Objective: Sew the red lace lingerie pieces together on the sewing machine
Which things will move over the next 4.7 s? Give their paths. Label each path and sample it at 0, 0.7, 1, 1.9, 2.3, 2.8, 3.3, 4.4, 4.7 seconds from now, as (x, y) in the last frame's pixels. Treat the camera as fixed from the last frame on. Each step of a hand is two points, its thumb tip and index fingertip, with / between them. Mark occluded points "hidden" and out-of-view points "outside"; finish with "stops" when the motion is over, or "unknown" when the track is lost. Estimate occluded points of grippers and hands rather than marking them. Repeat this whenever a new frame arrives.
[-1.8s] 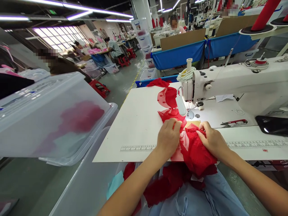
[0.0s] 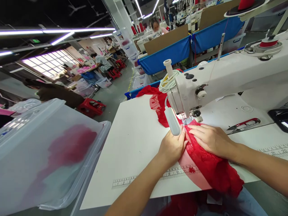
left hand: (186, 139)/(186, 129) (185, 136)/(184, 135) (179, 133)/(185, 134) (182, 135)/(185, 137) (184, 127)/(185, 131) (179, 126)/(181, 128) (179, 130)/(184, 124) (181, 129)/(186, 126) (190, 143)/(187, 129)

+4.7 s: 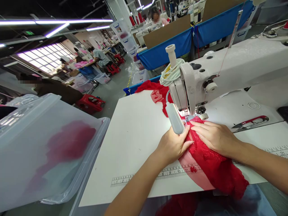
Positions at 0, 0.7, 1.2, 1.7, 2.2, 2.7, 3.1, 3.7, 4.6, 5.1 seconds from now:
left hand: (193, 141)/(189, 127) (191, 144)/(188, 129) (200, 148)/(190, 128) (188, 138)/(186, 136) (189, 137)/(186, 124) (189, 138)/(184, 131) (189, 137)/(184, 129) (188, 136)/(185, 128) (188, 136)/(184, 130) (188, 136)/(184, 130)

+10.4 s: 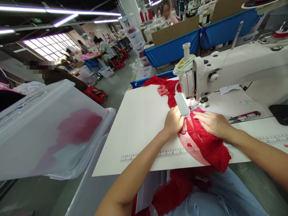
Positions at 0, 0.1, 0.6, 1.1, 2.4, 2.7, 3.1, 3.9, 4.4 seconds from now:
red lace lingerie piece: (202, 141) (203, 141) (205, 141) (197, 136) (226, 161) stops
red-handled thread snips: (245, 116) (245, 116) (245, 116) (245, 116) (245, 116) (240, 119) (249, 119) (223, 132) (214, 143)
left hand: (183, 113)/(184, 116) (184, 114)/(185, 117) (187, 117)/(190, 121) (190, 119)/(189, 123) (209, 157)/(214, 164) (197, 145)/(195, 149) (198, 139)/(192, 142) (208, 139)/(205, 142) (199, 133)/(198, 137)

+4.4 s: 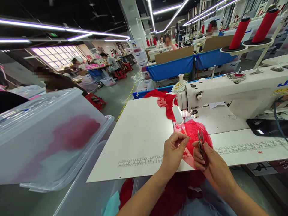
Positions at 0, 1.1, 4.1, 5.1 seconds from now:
red lace lingerie piece: (193, 137) (193, 137) (194, 143) (193, 143)
red-handled thread snips: (201, 146) (228, 132) (234, 132) (234, 132)
left hand: (189, 137)/(189, 141) (175, 130)/(174, 135) unknown
right hand: (205, 139)/(193, 146) (229, 133)/(227, 133) (184, 120)/(183, 121) (184, 120)/(183, 121)

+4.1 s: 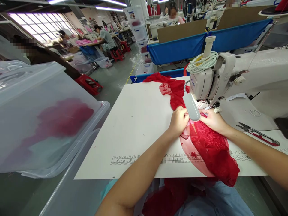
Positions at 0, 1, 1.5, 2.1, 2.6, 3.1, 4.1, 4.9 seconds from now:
red lace lingerie piece: (210, 146) (209, 146) (209, 147) (209, 147) (204, 145) (200, 144) (196, 143) (192, 142)

